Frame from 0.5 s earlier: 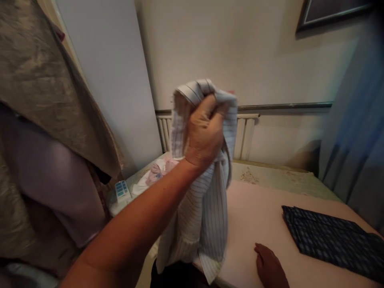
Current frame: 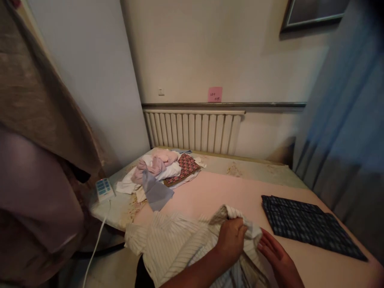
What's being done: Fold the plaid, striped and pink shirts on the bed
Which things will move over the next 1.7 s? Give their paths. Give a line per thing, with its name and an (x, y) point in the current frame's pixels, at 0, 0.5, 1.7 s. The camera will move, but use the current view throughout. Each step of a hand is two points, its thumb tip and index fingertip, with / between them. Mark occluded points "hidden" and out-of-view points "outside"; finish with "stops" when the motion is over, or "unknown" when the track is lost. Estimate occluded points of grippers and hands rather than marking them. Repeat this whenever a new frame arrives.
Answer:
left hand: (247, 229)/(244, 237) (225, 257)/(230, 253) (207, 251)/(208, 254)
right hand: (260, 245)/(259, 230) (252, 251)/(253, 245) (265, 255)/(266, 246)

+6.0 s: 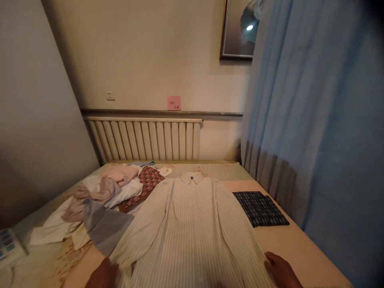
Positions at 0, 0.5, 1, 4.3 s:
white striped shirt: (191, 234) (193, 236) (196, 238) (189, 221)

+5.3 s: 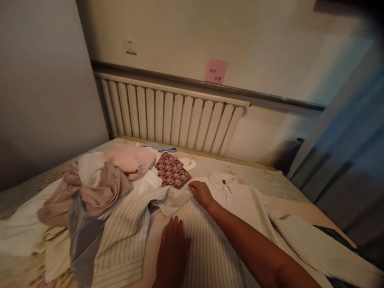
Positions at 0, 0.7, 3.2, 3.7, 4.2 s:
white striped shirt: (225, 236) (226, 235) (242, 268) (229, 243) (223, 239)
right hand: (191, 187)/(187, 186) (195, 180)/(193, 179) unknown

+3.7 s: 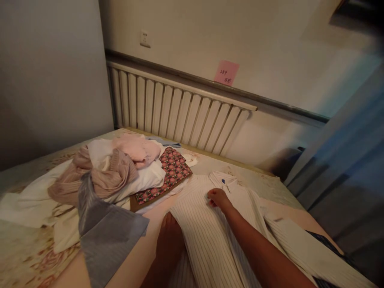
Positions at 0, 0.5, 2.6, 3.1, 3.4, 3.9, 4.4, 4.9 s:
white striped shirt: (225, 236) (219, 230) (229, 250) (222, 243) (216, 235) (210, 230) (214, 231) (223, 232)
left hand: (181, 225)/(186, 212) (181, 226)/(184, 211) (170, 217)/(172, 207) (169, 219)/(173, 214) (168, 218)/(172, 212) (169, 218)/(171, 211) (164, 217)/(167, 208) (164, 217)/(167, 207)

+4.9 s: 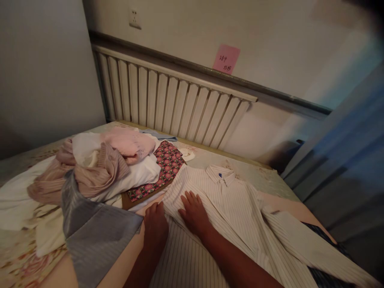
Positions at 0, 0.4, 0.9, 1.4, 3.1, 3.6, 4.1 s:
white striped shirt: (219, 228) (221, 238) (221, 238) (221, 238) outside outside outside
left hand: (158, 213)/(162, 203) (158, 212)/(162, 203) (159, 211)/(162, 203) (162, 212)/(163, 202) outside outside outside
right hand: (179, 211)/(180, 197) (197, 218)/(199, 204) (215, 230)/(218, 217) (217, 230)/(220, 217) unknown

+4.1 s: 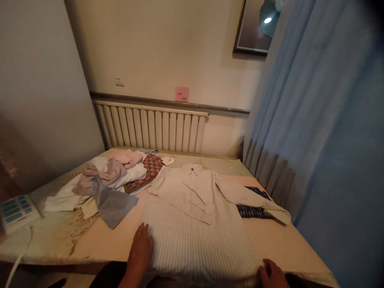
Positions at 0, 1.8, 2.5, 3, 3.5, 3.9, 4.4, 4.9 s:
white striped shirt: (192, 220) hidden (189, 218) (191, 220) (188, 206) (188, 206) (186, 197) (184, 198)
left hand: (146, 236)/(146, 226) (151, 233)/(154, 223) (151, 233)/(154, 223) (151, 233)/(154, 223) (153, 227)/(156, 220) (160, 205)/(163, 198) (164, 209)/(165, 203) (163, 208)/(165, 202)

